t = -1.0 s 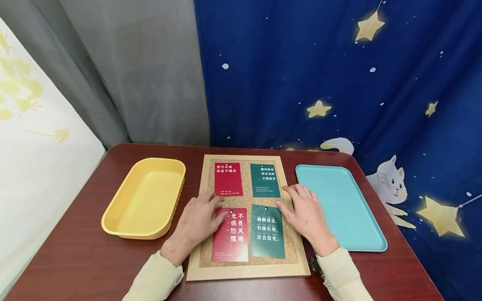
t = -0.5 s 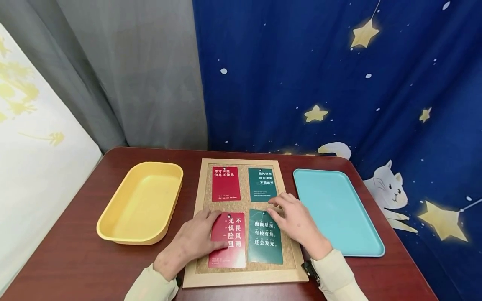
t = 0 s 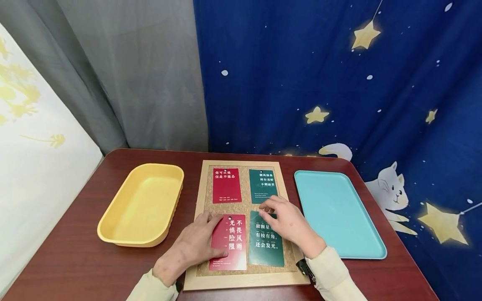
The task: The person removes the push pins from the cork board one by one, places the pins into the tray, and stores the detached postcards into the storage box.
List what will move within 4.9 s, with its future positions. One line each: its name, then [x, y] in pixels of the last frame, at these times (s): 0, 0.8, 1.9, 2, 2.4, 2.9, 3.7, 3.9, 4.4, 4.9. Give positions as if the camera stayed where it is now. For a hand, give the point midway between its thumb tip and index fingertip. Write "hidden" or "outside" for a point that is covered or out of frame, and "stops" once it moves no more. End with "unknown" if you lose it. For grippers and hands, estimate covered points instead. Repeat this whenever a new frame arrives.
right hand: [255, 212] [247, 216] [230, 224] [230, 224] [227, 223] [226, 223] [225, 219] stops

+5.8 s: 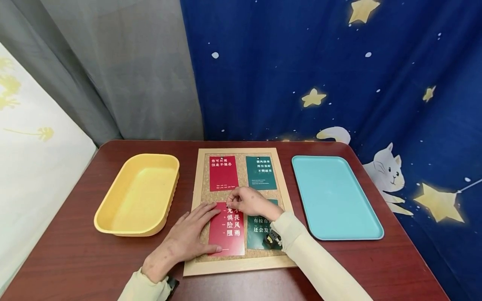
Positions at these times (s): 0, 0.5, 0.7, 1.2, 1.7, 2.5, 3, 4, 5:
small metal push pin: [228, 206] [228, 205] [228, 205] [228, 205] [228, 205] [228, 205] [228, 205] [239, 193] [268, 183]
right hand: [224, 206] [224, 206] [224, 206] [224, 206] [224, 206] [224, 206] [225, 207] [237, 193] [265, 183]

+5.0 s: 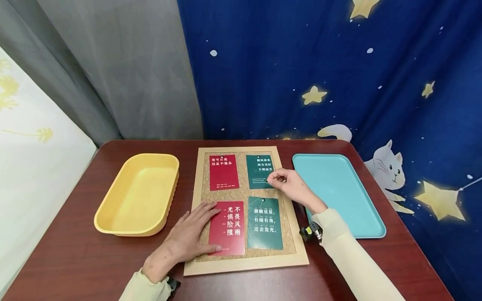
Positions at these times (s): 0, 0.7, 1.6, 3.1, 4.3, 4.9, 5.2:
small metal push pin: [267, 182] [276, 181] [288, 180] [301, 186] [306, 188] hidden hidden
right hand: [264, 182] [274, 180] [287, 179] [299, 183] [303, 185] [298, 184] [290, 190]

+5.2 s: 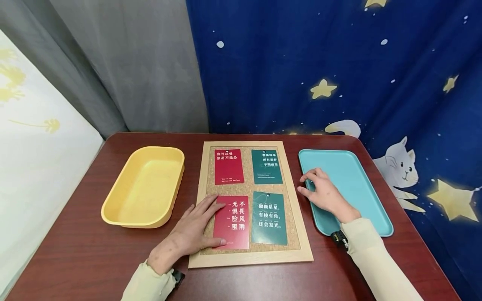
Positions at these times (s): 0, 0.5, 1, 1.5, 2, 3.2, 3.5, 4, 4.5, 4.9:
red postcard with large vertical white text: [231, 222] [231, 222] [231, 222] [231, 222] [231, 222] [232, 222] [232, 221] [231, 219] [232, 215] [231, 211]
left hand: [221, 223] [220, 220] [219, 216] [217, 216] [216, 213] [217, 213] [218, 213] [217, 211] stops
right hand: [296, 186] [286, 188] [282, 187] [281, 188] unknown

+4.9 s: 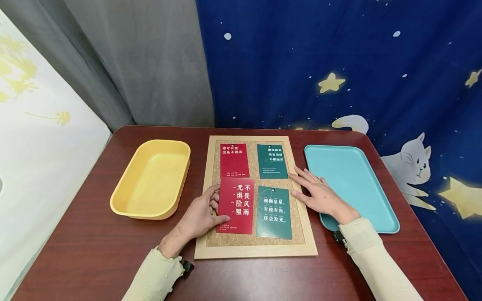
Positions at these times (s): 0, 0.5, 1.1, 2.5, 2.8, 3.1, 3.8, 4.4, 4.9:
red postcard with large vertical white text: [236, 205] [236, 202] [236, 200] [232, 195] [231, 192] [228, 189] [224, 184] [212, 176] [205, 172]
left hand: [221, 202] [222, 199] [223, 197] [219, 189] [217, 187] [214, 185] [208, 181] [195, 174] [186, 169]

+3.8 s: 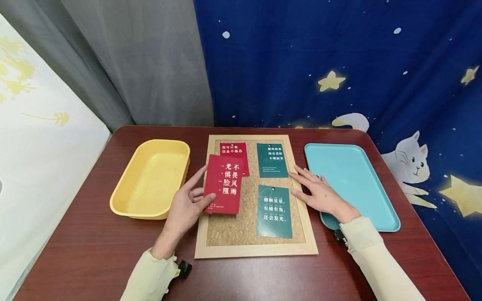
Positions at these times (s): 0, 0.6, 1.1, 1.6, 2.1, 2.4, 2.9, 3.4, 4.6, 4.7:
red postcard with large vertical white text: [223, 184] [211, 176] [204, 171] [196, 169] [187, 167] [181, 166] [166, 167] [156, 169] [155, 176] [156, 177]
left hand: [207, 181] [194, 173] [185, 169] [177, 168] [169, 167] [162, 166] [147, 166] [135, 169] [138, 173] [139, 173]

